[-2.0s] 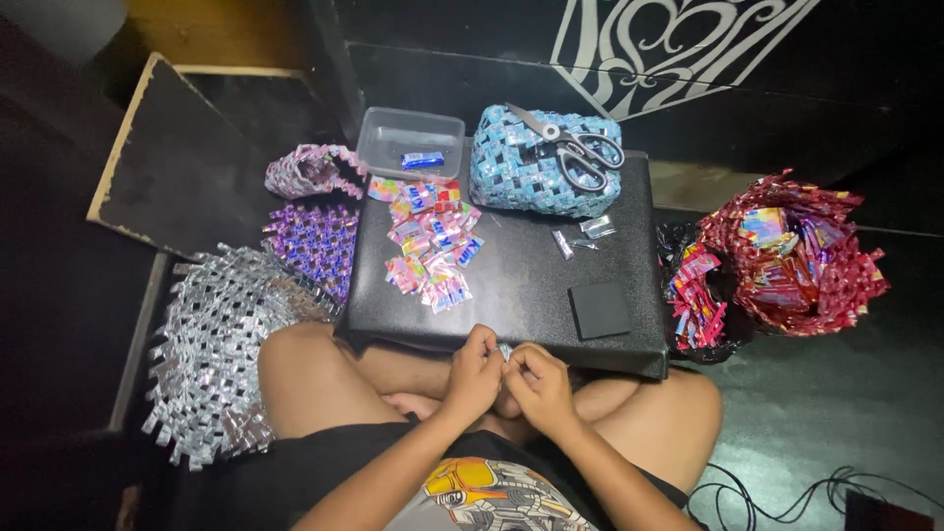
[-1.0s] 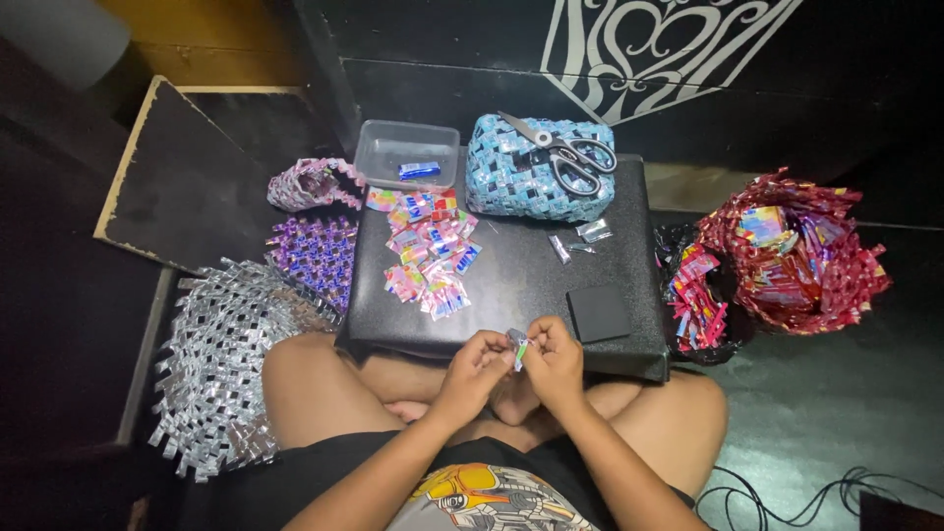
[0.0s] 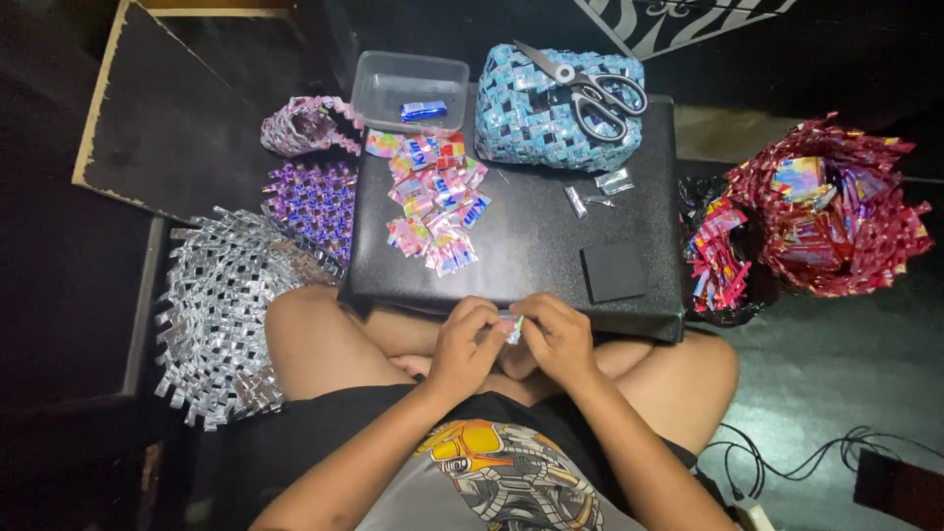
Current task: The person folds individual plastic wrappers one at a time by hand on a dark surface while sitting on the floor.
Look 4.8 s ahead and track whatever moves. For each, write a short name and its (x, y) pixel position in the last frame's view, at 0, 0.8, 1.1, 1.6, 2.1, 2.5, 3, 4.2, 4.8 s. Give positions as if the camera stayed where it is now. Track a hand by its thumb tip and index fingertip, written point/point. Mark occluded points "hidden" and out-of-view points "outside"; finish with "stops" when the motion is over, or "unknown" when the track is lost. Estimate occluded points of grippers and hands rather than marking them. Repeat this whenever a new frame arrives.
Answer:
silver and pink plastic wrapper: (512, 327) (507, 327) (499, 323) (499, 344) (512, 333) (482, 318) (491, 332) (470, 307) (498, 306)
left hand: (512, 322)/(496, 338) (495, 311)/(487, 306) (492, 318)/(493, 306) (506, 356)/(489, 336) (501, 337)/(503, 305) (494, 328)/(487, 296) (508, 353)/(501, 315) (455, 298)/(445, 287) (498, 315)/(487, 313)
right hand: (522, 320)/(515, 321) (519, 314)/(521, 321) (506, 322)/(500, 316) (507, 333)/(498, 335) (520, 331)/(529, 334) (498, 333)/(494, 328) (508, 322)/(502, 316) (516, 328)/(541, 349) (507, 327)/(508, 331)

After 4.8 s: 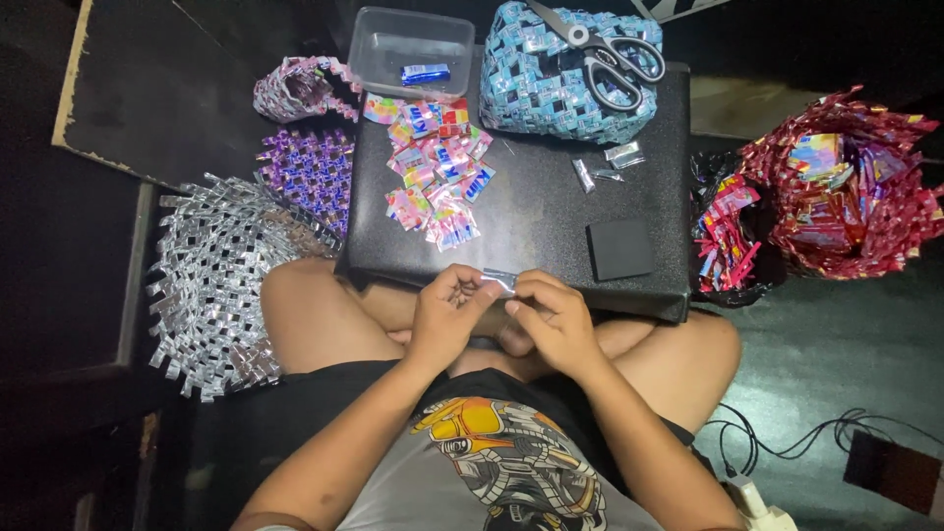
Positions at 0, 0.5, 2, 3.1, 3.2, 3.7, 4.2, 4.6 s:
silver and pink plastic wrapper: (499, 280) (514, 289) (511, 249) (521, 243) (521, 243) (527, 237) stops
left hand: (499, 289)/(486, 287) (511, 305)/(497, 304) (495, 237)/(500, 234) (502, 248)/(506, 232) (503, 246)/(512, 224) (529, 239)/(529, 218) (530, 237)/(540, 216) (533, 244)/(532, 238)
right hand: (508, 302)/(509, 306) (538, 269)/(531, 287) (541, 246)/(539, 243) (539, 260)/(538, 254) (535, 278)/(534, 253) (532, 293)/(528, 258) stops

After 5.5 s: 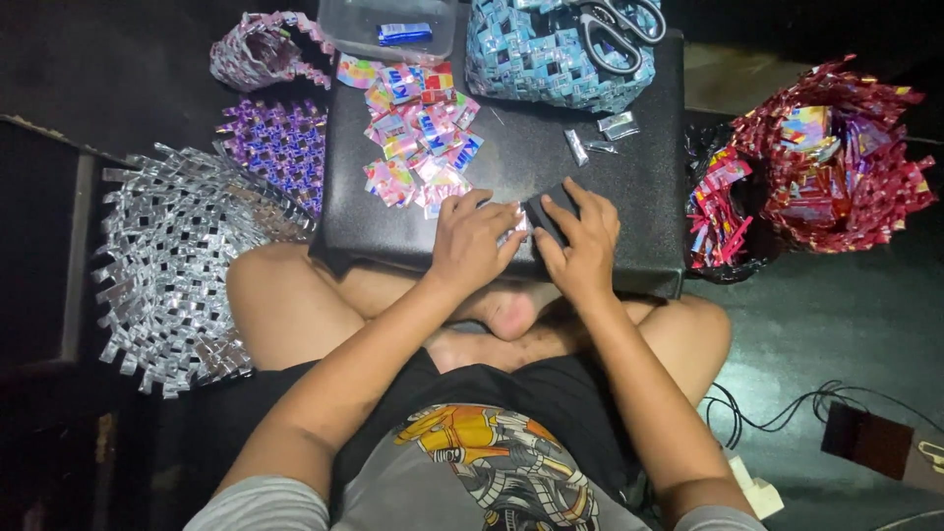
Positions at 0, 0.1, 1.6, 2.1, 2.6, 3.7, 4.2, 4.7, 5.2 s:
flat black square block: (556, 215) (556, 227) (599, 250) (621, 239) (621, 239) (621, 239) (578, 235) (569, 243) (569, 249)
left hand: (522, 230)/(519, 218) (523, 232)/(521, 220) (512, 236)/(523, 221) (504, 217)/(516, 191) (506, 215)/(510, 208) (526, 222)/(529, 206) (528, 239)/(533, 212) stops
right hand: (538, 229)/(541, 202) (532, 245)/(537, 220) (573, 259)/(578, 231) (529, 225)/(530, 200) (539, 221)/(541, 204) (514, 275)/(521, 242) (549, 252)/(556, 225) (535, 247)/(543, 228) (534, 253)/(543, 235)

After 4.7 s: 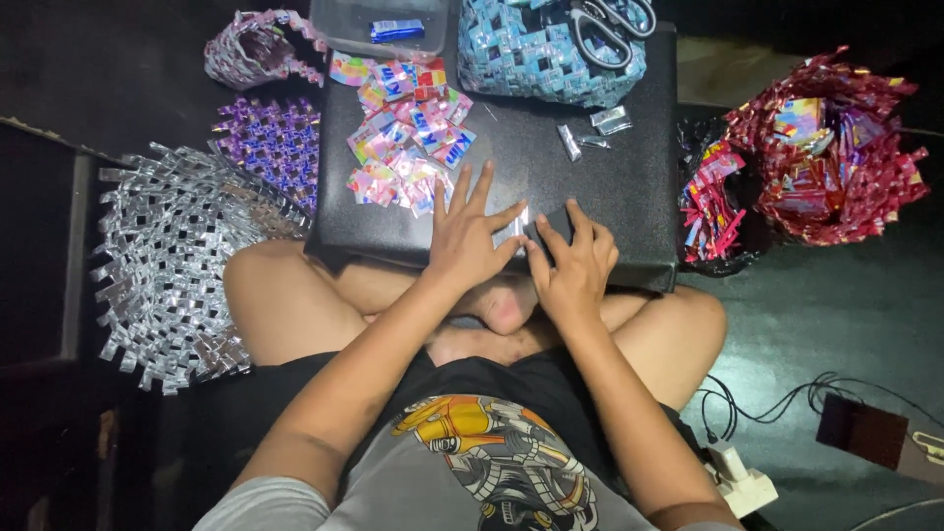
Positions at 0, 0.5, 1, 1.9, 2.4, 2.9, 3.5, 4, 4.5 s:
silver and pink plastic wrapper: (519, 223) (516, 223) (515, 223) (514, 259) (499, 261) (493, 275) (492, 316) (502, 314) (495, 340)
flat black square block: (561, 236) (561, 242) (557, 256) (607, 238) stops
left hand: (520, 240)/(524, 206) (520, 239)/(521, 204) (513, 236)/(519, 199) (506, 256)/(511, 232) (486, 256)/(496, 244) (471, 265)/(493, 223) (481, 299)/(482, 303) (497, 334)/(495, 323) (481, 341)/(478, 333)
right hand: (527, 241)/(535, 221) (527, 246)/(535, 229) (523, 269)/(528, 247) (527, 245)/(530, 219) (511, 259)/(519, 251) (505, 280)/(511, 291) (513, 329)/(509, 319) (506, 315)/(519, 302) (507, 349)/(514, 344)

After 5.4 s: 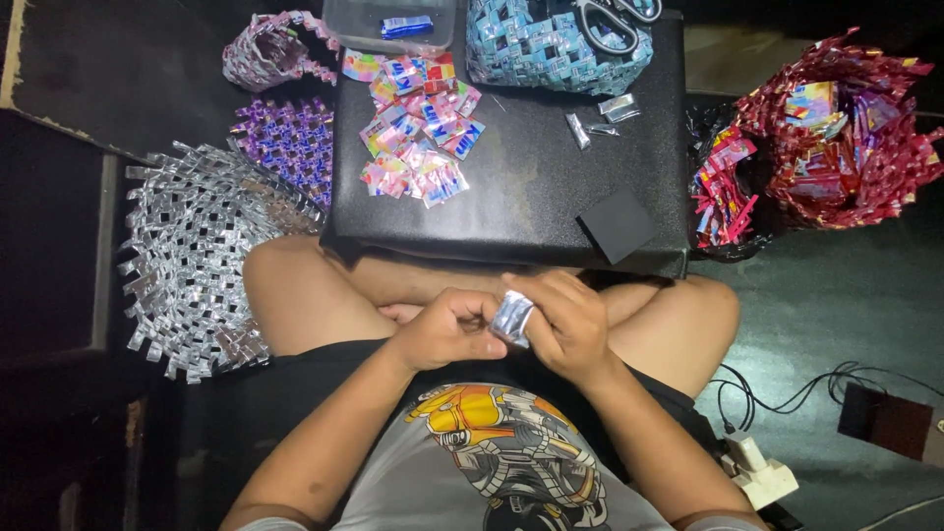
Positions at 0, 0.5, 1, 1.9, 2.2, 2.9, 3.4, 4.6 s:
silver and pink plastic wrapper: (512, 317) (514, 288) (505, 286) (516, 280) (513, 279) (505, 277) (500, 307) (524, 328)
left hand: (508, 348)/(495, 342) (498, 289)/(499, 259) (486, 279)/(487, 277) (513, 292)/(494, 269) (493, 285)/(492, 282) (481, 273)/(476, 271) (480, 288)/(470, 297) (501, 340)/(505, 339)
right hand: (520, 301)/(505, 280) (521, 295)/(512, 284) (503, 299)/(540, 259) (538, 271)/(531, 267) (535, 272)/(536, 261) (550, 276)/(523, 247) (532, 287)/(506, 301) (546, 332)/(546, 323)

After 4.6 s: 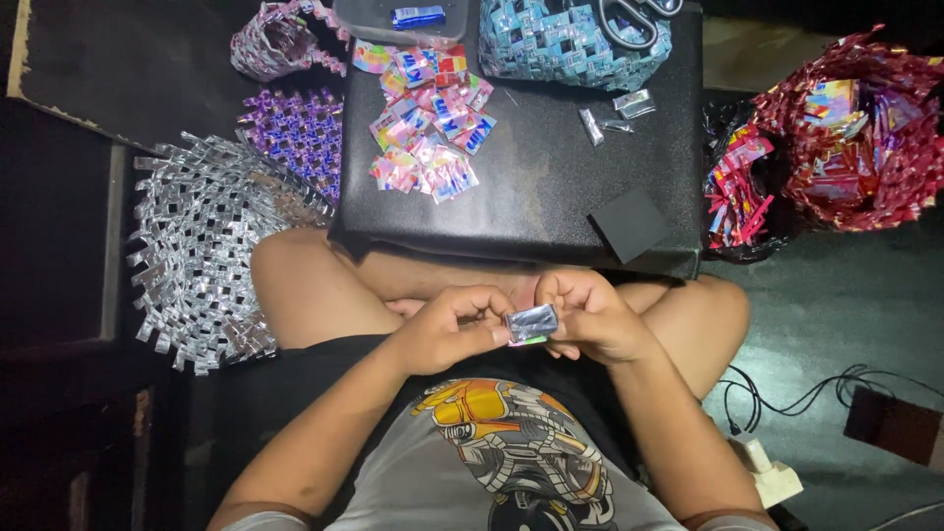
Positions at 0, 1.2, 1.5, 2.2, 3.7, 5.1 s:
silver and pink plastic wrapper: (531, 324) (528, 297) (529, 297) (493, 277) (525, 239) (526, 205)
flat black square block: (630, 224) (630, 224) (630, 224) (630, 224) (630, 224) (588, 196)
left hand: (508, 337)/(511, 335) (516, 313)/(507, 302) (522, 306)/(505, 300) (490, 268)/(494, 256) (512, 249)/(511, 235) (521, 216)/(509, 223)
right hand: (553, 328)/(553, 319) (540, 278)/(542, 263) (547, 284)/(538, 261) (492, 317)/(507, 298) (544, 242)/(542, 226) (560, 199)/(566, 187)

